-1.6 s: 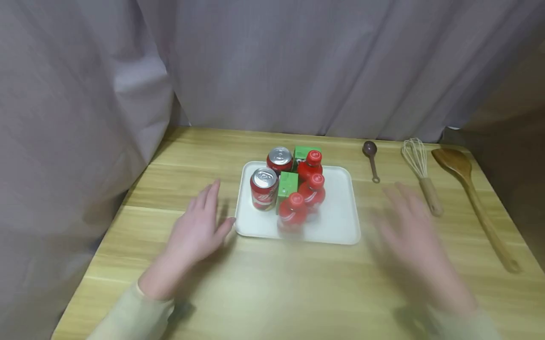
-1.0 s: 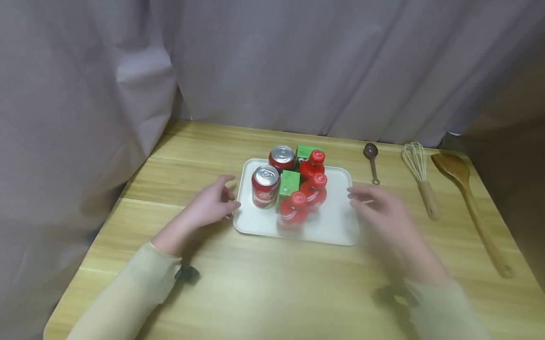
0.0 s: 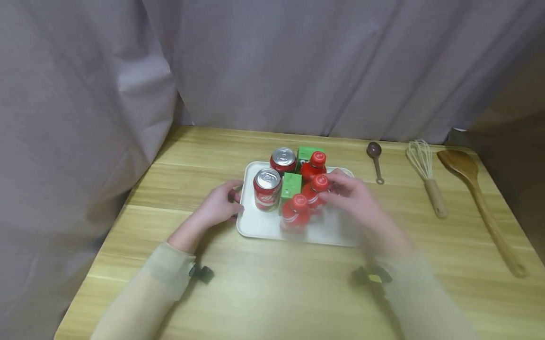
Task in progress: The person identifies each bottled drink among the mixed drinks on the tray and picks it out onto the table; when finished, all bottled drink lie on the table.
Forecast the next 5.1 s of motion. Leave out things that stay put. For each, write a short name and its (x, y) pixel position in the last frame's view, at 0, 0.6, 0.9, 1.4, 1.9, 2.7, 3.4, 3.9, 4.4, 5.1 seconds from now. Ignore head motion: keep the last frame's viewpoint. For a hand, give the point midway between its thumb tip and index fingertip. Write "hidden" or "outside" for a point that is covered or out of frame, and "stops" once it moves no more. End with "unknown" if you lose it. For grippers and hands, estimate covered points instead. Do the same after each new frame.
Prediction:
red drink bottle: (316, 192) (315, 193) (315, 193) (315, 192) (316, 193) (315, 193) (315, 193) (315, 192) (315, 192) (368, 171)
right hand: (326, 187) (325, 188) (324, 188) (326, 186) (326, 188) (324, 188) (323, 188) (323, 188) (321, 187) (383, 155)

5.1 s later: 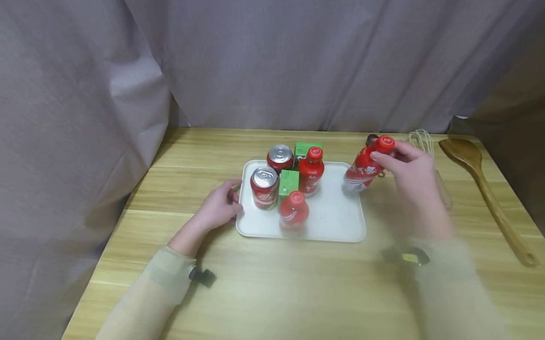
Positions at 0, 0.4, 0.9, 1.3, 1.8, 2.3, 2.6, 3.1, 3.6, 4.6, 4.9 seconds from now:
red drink bottle: (367, 165) (378, 160) stops
right hand: (382, 148) (394, 144) (390, 146) (405, 137) (326, 155) (321, 160) stops

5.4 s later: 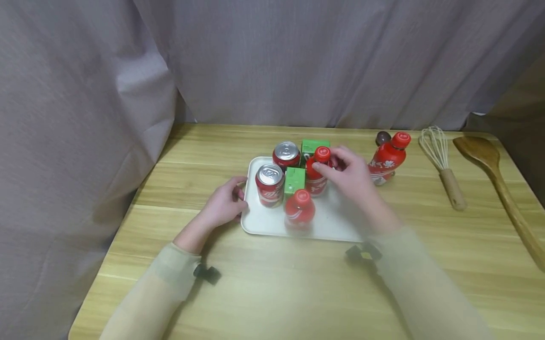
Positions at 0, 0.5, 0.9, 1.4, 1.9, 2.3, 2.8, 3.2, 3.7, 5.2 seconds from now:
red drink bottle: (318, 172) (318, 172) (325, 174) (390, 179) (399, 187) stops
right hand: (326, 161) (323, 160) (334, 159) (402, 160) (414, 171) (409, 173) (423, 167) (343, 190) (305, 205) (304, 203)

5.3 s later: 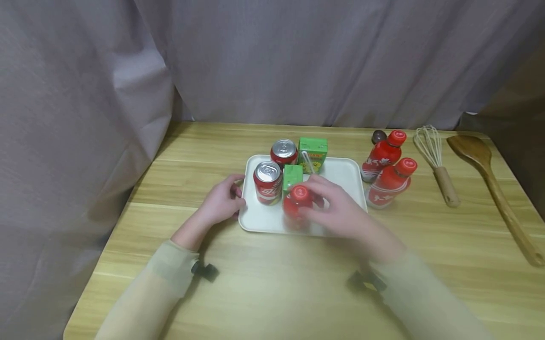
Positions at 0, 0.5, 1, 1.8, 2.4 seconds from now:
red drink bottle: (297, 206) (297, 207) (297, 206) (297, 207) (348, 211)
right hand: (302, 201) (304, 202) (301, 201) (298, 201) (360, 197)

